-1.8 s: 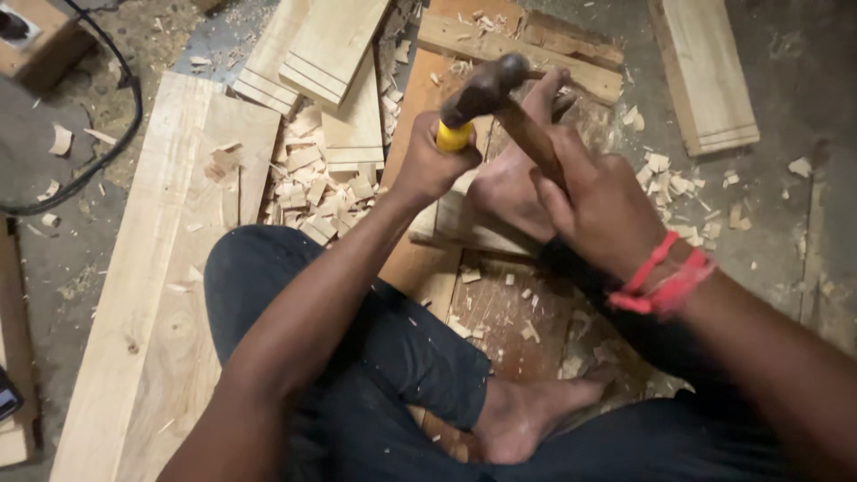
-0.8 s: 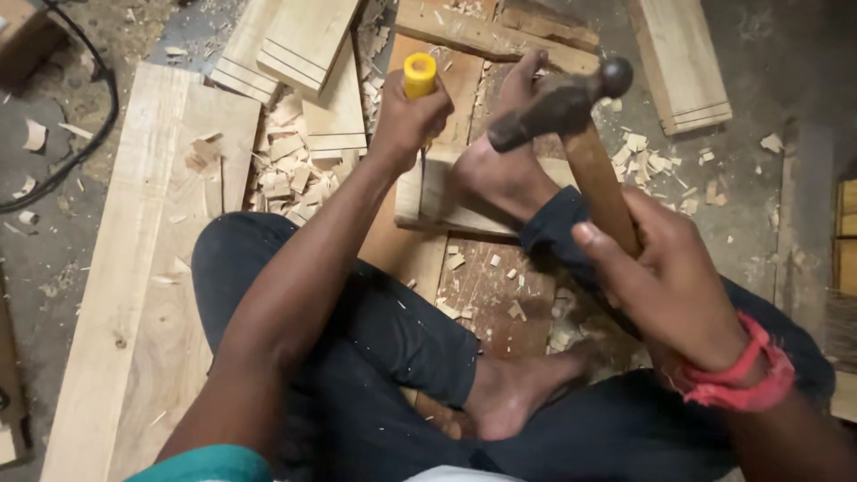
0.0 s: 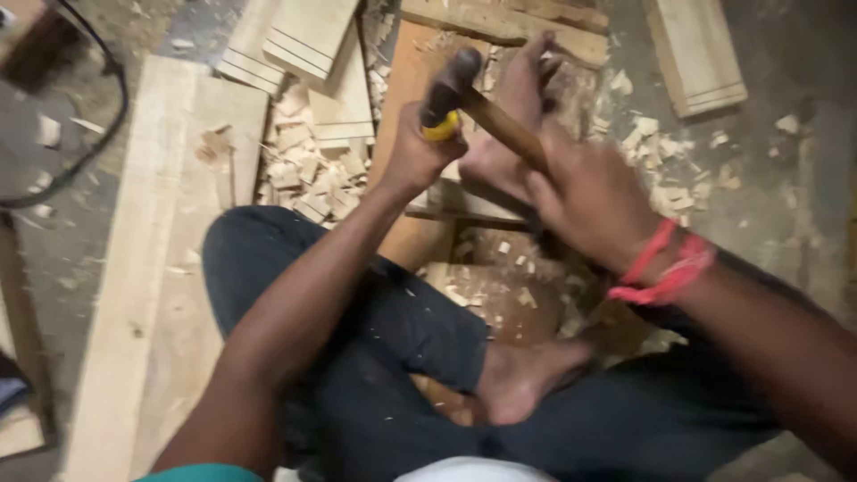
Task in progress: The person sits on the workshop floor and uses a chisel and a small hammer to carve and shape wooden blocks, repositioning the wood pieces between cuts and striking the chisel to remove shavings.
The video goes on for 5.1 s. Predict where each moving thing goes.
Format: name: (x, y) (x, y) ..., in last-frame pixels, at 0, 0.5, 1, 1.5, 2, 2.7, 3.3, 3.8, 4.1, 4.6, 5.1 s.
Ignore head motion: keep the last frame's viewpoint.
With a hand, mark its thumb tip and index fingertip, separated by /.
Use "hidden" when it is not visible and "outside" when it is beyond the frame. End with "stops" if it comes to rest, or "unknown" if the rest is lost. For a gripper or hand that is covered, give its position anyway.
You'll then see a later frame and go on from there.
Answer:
yellow-handled chisel: (441, 131) (443, 127) (434, 111) (441, 138) (445, 138) (436, 133) (440, 163) (437, 173) (383, 185) (365, 124) (367, 121)
small hammer with wooden handle: (516, 138) (526, 134) (607, 213) (774, 123) (805, 160) (606, 230) (527, 180) (519, 216) (622, 270) (591, 159) (453, 25)
left hand: (467, 138)/(456, 131) (467, 146)/(459, 137) (461, 130)/(452, 130) (465, 156)/(455, 151) (468, 158)/(455, 156) (462, 150)/(453, 150) (466, 172)/(454, 167) (471, 188)/(464, 181) (406, 179)/(395, 164) (338, 90)/(343, 98) (345, 91)/(340, 94)
right hand: (535, 174)/(548, 124) (527, 174)/(543, 132) (587, 248)/(591, 252) (435, 138)/(542, 41) (423, 141)/(531, 30) (586, 264)/(587, 270) (538, 214)/(544, 182) (540, 241)/(555, 228) (591, 283)/(593, 273) (559, 159)/(572, 106) (408, 20)/outside

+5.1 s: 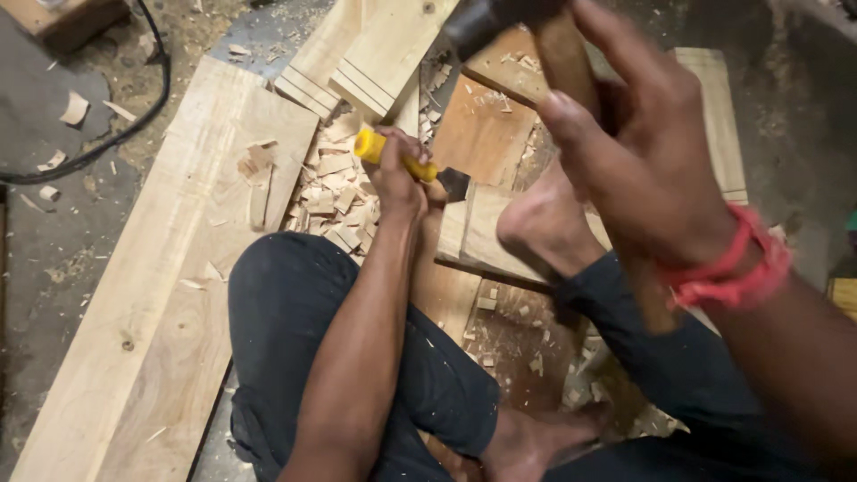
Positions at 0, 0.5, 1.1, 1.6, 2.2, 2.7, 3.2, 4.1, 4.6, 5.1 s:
yellow-handled chisel: (414, 165) (420, 164) (430, 164) (415, 178) (428, 178) (409, 184) (407, 176) (419, 177) (401, 190) (412, 200)
small hammer with wooden handle: (589, 127) (438, 98) (459, 66) (487, 109) (471, 79) (458, 135) (462, 130) (384, 48) (449, 119) (432, 126)
left hand: (399, 132)/(393, 134) (411, 139)/(407, 139) (425, 137)/(416, 136) (395, 141)/(396, 151) (420, 153)/(417, 147) (386, 160)/(383, 163) (390, 140)/(391, 147) (412, 150)/(409, 151) (387, 165)/(386, 168) (400, 171)/(397, 173)
right hand: (546, 112)/(560, 18) (415, 103)/(365, 61) (388, 78)/(339, 38) (437, 110)/(392, 52) (379, 107)/(328, 82) (397, 137)/(361, 96) (408, 135)/(366, 79) (369, 84)/(365, 69) (398, 129)/(363, 73) (375, 133)/(335, 76)

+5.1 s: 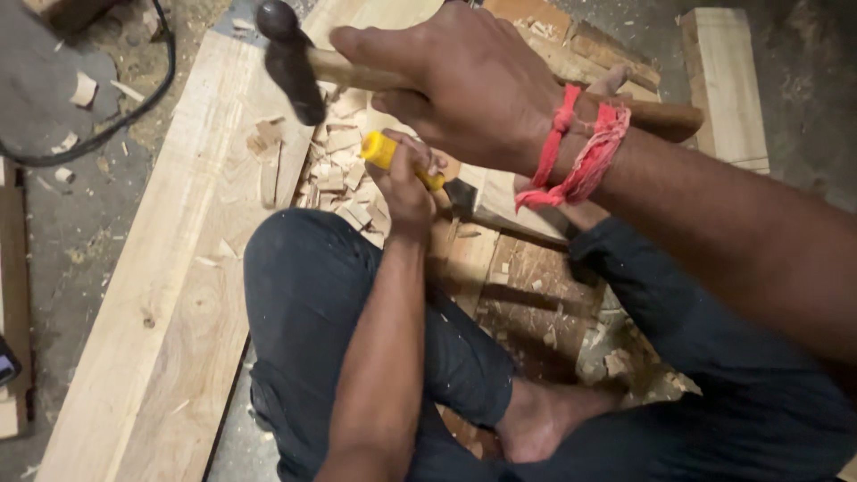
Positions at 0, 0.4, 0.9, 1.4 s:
yellow-handled chisel: (422, 173) (428, 177) (422, 176) (438, 111)
small hammer with wooden handle: (442, 87) (476, 76) (464, 124) (576, 371)
left hand: (408, 143)/(405, 145) (418, 149)/(417, 150) (407, 143)/(405, 145) (466, 127)/(438, 112)
right hand: (384, 96)/(342, 36) (373, 100)/(351, 81) (409, 140)/(379, 87) (553, 337)/(543, 317)

